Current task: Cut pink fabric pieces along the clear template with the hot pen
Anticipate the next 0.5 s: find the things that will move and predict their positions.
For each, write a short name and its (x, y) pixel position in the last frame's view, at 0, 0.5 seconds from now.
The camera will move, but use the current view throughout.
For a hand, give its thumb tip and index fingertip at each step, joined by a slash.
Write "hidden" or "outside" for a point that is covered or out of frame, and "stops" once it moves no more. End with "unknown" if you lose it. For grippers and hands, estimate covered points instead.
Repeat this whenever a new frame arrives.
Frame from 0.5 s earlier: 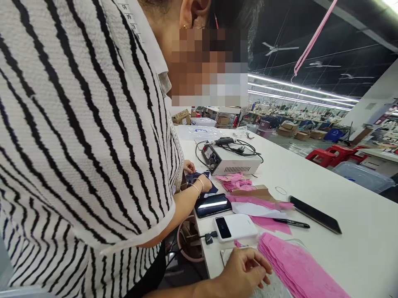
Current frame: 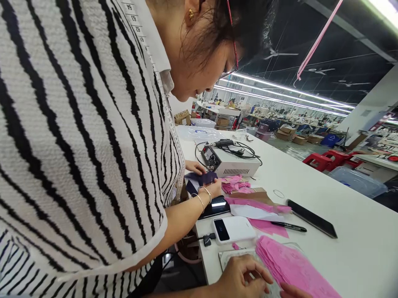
left hand: (263, 288)/(272, 284) (266, 293)/(278, 295)

